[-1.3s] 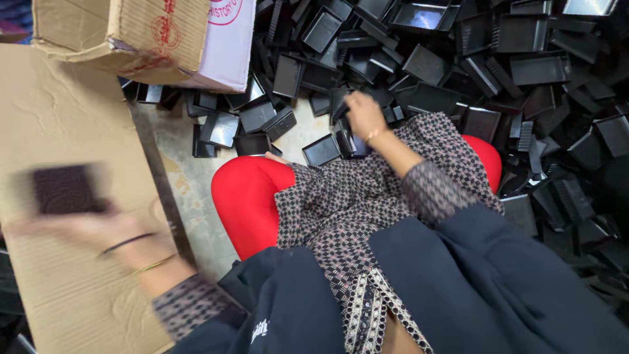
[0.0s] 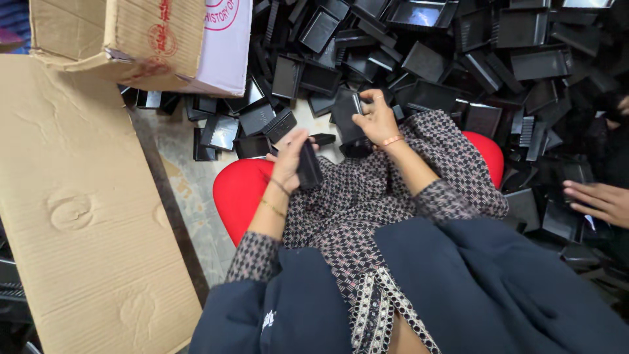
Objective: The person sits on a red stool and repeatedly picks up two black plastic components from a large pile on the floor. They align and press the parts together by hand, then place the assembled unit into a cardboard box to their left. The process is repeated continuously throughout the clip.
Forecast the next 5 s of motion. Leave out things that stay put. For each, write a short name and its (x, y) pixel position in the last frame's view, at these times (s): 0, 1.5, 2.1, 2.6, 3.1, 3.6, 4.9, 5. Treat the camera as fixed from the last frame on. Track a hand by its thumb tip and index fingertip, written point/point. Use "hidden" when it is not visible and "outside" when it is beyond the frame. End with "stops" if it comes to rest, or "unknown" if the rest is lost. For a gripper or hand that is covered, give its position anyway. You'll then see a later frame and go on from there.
black plastic tray: hidden hidden (439, 99) (341, 143) (355, 136) (373, 143) hidden hidden
left hand: (303, 133)/(307, 131) (188, 148)/(166, 139) (373, 140)/(352, 93) (341, 126)/(344, 108) (353, 113)/(349, 107) (384, 109)/(384, 110) unknown
right hand: (352, 118)/(357, 101) (361, 148)/(366, 130) (427, 110)/(435, 103) (487, 128)/(516, 102) (413, 67)/(418, 61) (391, 118)/(413, 89) (367, 85)/(370, 77) (368, 79)/(369, 75)

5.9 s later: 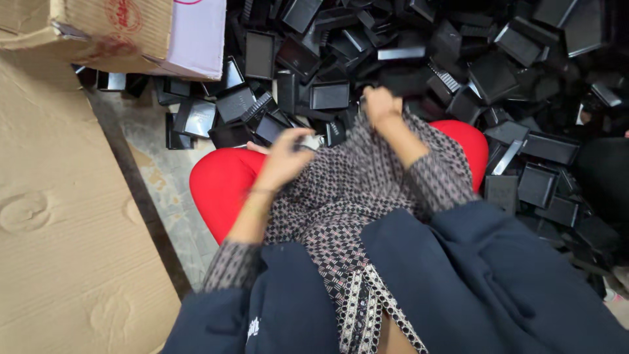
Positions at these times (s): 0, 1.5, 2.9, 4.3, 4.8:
black plastic tray: (303, 146) (315, 127) hidden hidden hidden
black plastic cover: hidden (325, 117) outside hidden hidden
black plastic cover: hidden hidden hidden (327, 107) (322, 122)
left hand: (310, 156)/(306, 133) (284, 104)/(309, 92) outside (315, 101)/(316, 106) (291, 98)/(310, 89)
right hand: (364, 103)/(368, 94) (309, 125)/(325, 99) (363, 92)/(375, 78) (322, 113)/(336, 79) (319, 142)/(324, 110)

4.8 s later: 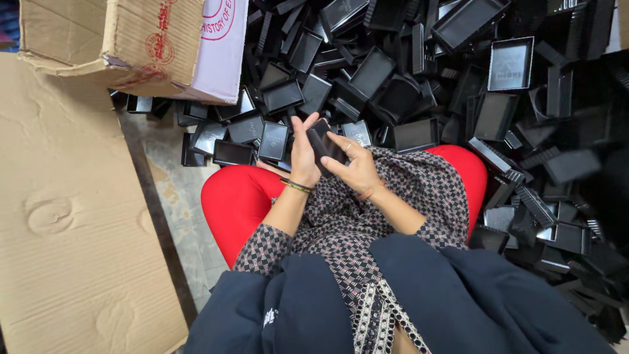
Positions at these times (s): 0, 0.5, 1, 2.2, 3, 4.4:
black plastic cover: (327, 145) (293, 164) hidden hidden hidden hidden
black plastic case: hidden hidden hidden (345, 146) (311, 179) hidden
left hand: (299, 122)/(317, 115) (294, 155)/(285, 131) unknown
right hand: (324, 163)/(330, 134) (312, 168)/(312, 156) (404, 79)/(405, 73) (345, 173)/(358, 137) (326, 202)/(331, 181) (495, 155)/(526, 152)

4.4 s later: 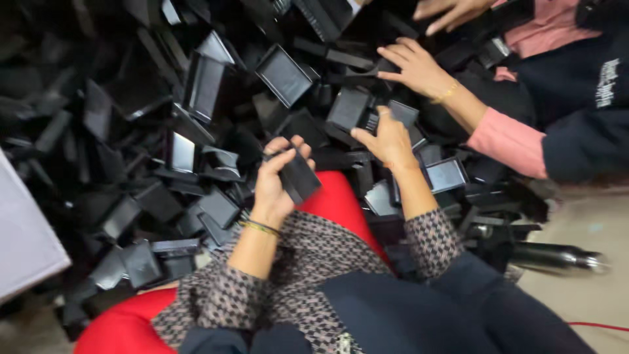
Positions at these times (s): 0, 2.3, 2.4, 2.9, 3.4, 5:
black plastic tray: (297, 175) hidden hidden (256, 170) (289, 200) hidden
left hand: (291, 151)/(285, 144) (261, 149)/(280, 140) (274, 156)/(291, 152) (245, 160)/(242, 137) (281, 171)/(287, 167) unknown
right hand: (359, 129)/(381, 108) (391, 38)/(412, 17) (346, 62)/(362, 41) (310, 147)/(317, 142) (326, 135)/(329, 114) (252, 91)/(268, 85)

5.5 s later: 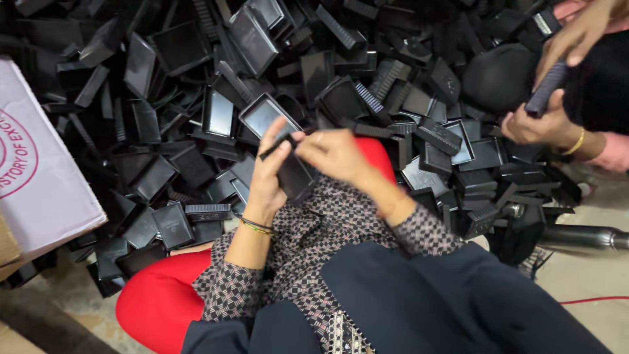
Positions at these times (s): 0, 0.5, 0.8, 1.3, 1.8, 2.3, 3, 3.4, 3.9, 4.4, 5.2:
black plastic tray: (293, 169) (312, 186) (317, 170) hidden hidden hidden hidden hidden hidden hidden hidden
black plastic cover: hidden (327, 153) (335, 152) (312, 184) (278, 251) (279, 272) stops
black plastic tray: hidden hidden hidden hidden hidden (263, 185) (277, 193) hidden hidden hidden hidden
black plastic cover: hidden hidden hidden hidden hidden (268, 120) (285, 174) (265, 194) (282, 244) hidden hidden
black plastic tray: hidden hidden hidden hidden hidden hidden hidden hidden (281, 156) (276, 219) (269, 185)
left hand: (277, 146)/(272, 123) (292, 140)/(323, 142) (292, 141)/(305, 122) (309, 165)/(293, 135) (286, 239)/(265, 213) (243, 169)/(242, 155) (239, 176)/(263, 154) (268, 188)/(246, 165) (293, 248)/(272, 228) (256, 191)/(260, 171) (269, 179)/(270, 173)
right hand: (306, 141)/(306, 133) (344, 164)/(343, 147) (328, 183)/(335, 148) (319, 196)/(321, 164) (346, 133)/(353, 117) (272, 138)/(270, 121) (288, 207)/(289, 172) (287, 221)/(282, 185) (286, 176)/(287, 155) (269, 181)/(269, 170) (288, 200)/(292, 157)

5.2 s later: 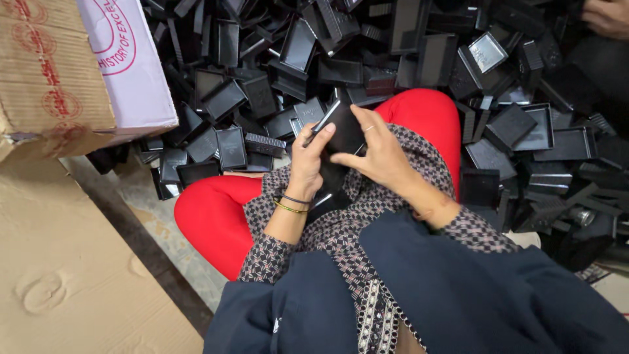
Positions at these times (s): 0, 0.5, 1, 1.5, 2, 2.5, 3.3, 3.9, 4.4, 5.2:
black plastic cover: (345, 126) (329, 145) (331, 195) hidden hidden hidden hidden hidden hidden hidden
black plastic cover: hidden hidden (383, 112) (328, 153) hidden hidden hidden hidden hidden hidden
black plastic tray: hidden hidden hidden hidden hidden hidden hidden (289, 125) (280, 149) hidden
black plastic cover: hidden hidden hidden hidden hidden hidden hidden (328, 91) (304, 139) (317, 182)
left hand: (327, 126)/(328, 122) (330, 135)/(318, 108) (340, 204)/(317, 180) (315, 155)/(292, 137) outside (309, 194)/(286, 195) (313, 193)/(299, 165) (316, 114)/(298, 112) (256, 136)/(267, 116) (303, 159)/(296, 166)
right hand: (342, 148)/(357, 105) (334, 170)/(338, 130) (391, 124)/(388, 115) (333, 157)/(336, 129) (353, 128)/(352, 102) (399, 124)/(402, 108) (304, 124)/(316, 93) (331, 107)/(336, 82) (312, 163)/(310, 129) (330, 188)/(335, 178)

